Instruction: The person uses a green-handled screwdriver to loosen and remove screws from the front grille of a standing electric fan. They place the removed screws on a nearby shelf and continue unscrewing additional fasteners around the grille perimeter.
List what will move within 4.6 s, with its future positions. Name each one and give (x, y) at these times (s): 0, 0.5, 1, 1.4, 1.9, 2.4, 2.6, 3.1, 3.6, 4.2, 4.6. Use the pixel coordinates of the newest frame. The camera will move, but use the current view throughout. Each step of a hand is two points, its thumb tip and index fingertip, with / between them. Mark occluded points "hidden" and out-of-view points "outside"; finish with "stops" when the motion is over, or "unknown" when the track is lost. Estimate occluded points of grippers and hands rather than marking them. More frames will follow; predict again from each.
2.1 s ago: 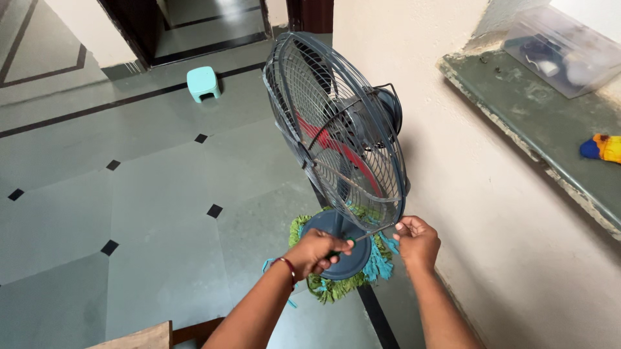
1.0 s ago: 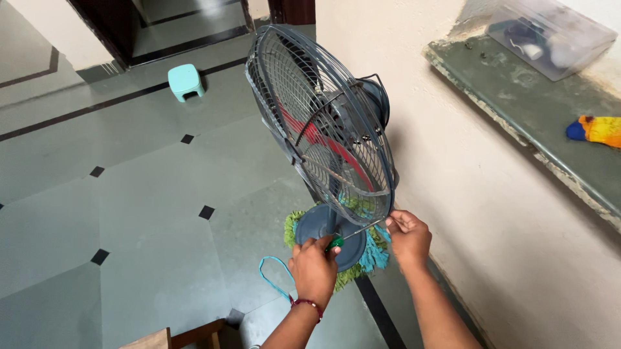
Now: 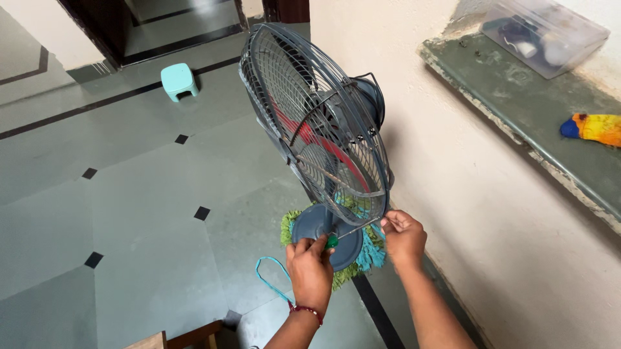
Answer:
left hand: (328, 249)/(327, 235) (333, 246)/(332, 229) (344, 251)/(339, 250) (333, 240)/(338, 247) (341, 249)/(342, 233) (341, 254)/(337, 238) (343, 253)/(338, 246) (337, 237)/(340, 250) (337, 253)/(337, 244) (339, 256)/(333, 248) (336, 246)/(334, 253)

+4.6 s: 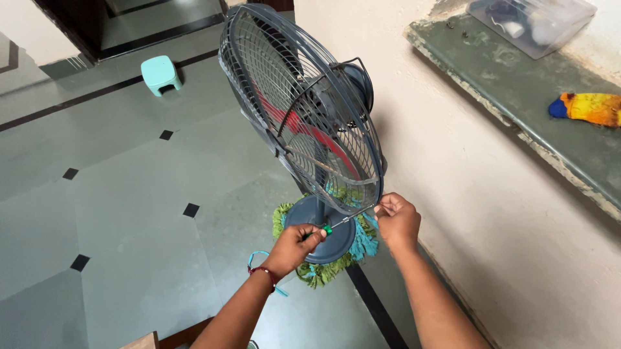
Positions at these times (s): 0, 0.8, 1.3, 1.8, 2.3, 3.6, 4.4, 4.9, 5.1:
green-handled screwdriver: (337, 226) (333, 226) (334, 224) (331, 220) (330, 215) (331, 216) (337, 231) stops
left hand: (327, 234)/(326, 242) (323, 242)/(317, 229) (319, 230)/(311, 226) (315, 236)/(306, 228) (311, 212)/(304, 219) (305, 208)/(301, 220) (320, 244)/(321, 237) (317, 238)/(309, 234) (320, 249)/(311, 233)

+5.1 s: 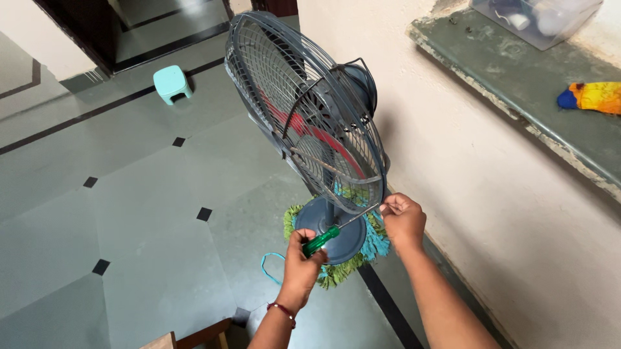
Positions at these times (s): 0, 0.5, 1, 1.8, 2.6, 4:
left hand: (324, 249)/(315, 234) (317, 230)/(313, 226) (323, 237)/(310, 226) (315, 218)/(308, 229) (311, 243)/(307, 225) (312, 239)/(313, 246)

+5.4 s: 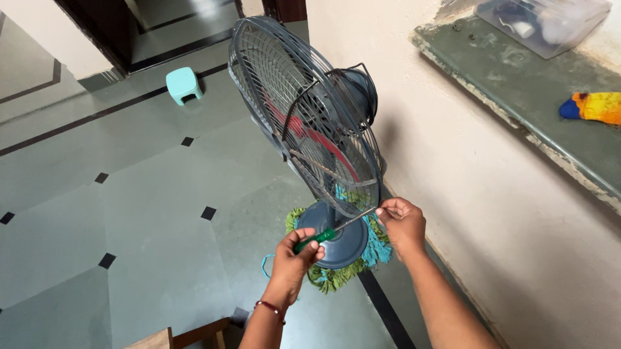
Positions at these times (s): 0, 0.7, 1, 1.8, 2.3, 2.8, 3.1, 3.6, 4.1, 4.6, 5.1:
green-handled screwdriver: (336, 230) (330, 220) stops
left hand: (315, 241)/(314, 232) (299, 216)/(305, 229) stops
right hand: (377, 211)/(379, 206) (380, 203)/(378, 207) (383, 205)/(380, 203) (381, 202)/(379, 206) (382, 205)/(381, 206) (384, 206)/(382, 210) (383, 208)/(383, 208) (384, 204)/(381, 209) (384, 203)/(381, 206) (382, 203)/(384, 204) (385, 201)/(387, 195)

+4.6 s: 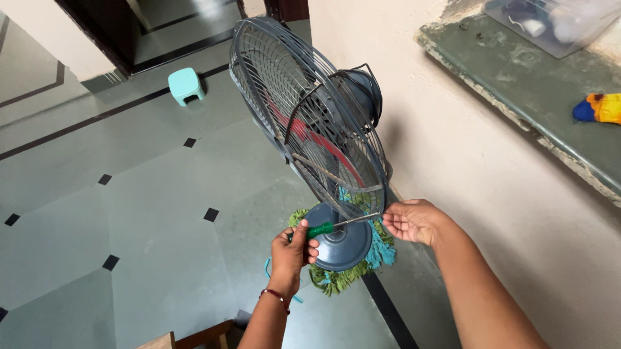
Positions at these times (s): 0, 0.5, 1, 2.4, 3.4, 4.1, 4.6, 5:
right hand: (388, 209)/(390, 210) (390, 207)/(393, 200) (388, 210)/(390, 201) (390, 209)/(391, 201) (392, 211)/(392, 202) (391, 207)/(394, 199) (390, 206)/(391, 200) (392, 207)/(393, 194)

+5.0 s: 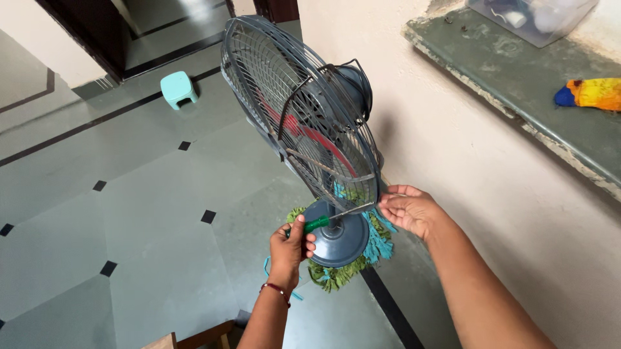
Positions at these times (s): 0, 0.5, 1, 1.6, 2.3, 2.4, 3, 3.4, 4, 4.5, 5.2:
green-handled screwdriver: (330, 219) (332, 220) (331, 220) (329, 225) (307, 239) (303, 243) (328, 219) (363, 160) (383, 74) (411, 34) (414, 44)
small metal screw: (393, 198) (397, 197) (410, 225) (391, 243) (401, 261) (407, 267) (464, 253) hidden hidden hidden hidden
left hand: (301, 217)/(307, 227) (301, 217)/(307, 228) (301, 218)/(306, 230) (301, 222)/(306, 234) (272, 239)/(280, 251) (265, 243)/(275, 257) (278, 229)/(291, 242) (312, 158)/(325, 180) (331, 75)/(343, 98) (364, 44)/(373, 67) (375, 53)/(380, 75)
right hand: (386, 201)/(387, 189) (386, 204)/(393, 189) (396, 205)/(399, 197) (388, 209)/(374, 210) (387, 219)/(382, 217) (394, 222)/(388, 221) (457, 217)/(443, 214) (485, 187)/(468, 172) (487, 109)/(477, 107) (481, 64)/(471, 67) (483, 35)/(480, 36)

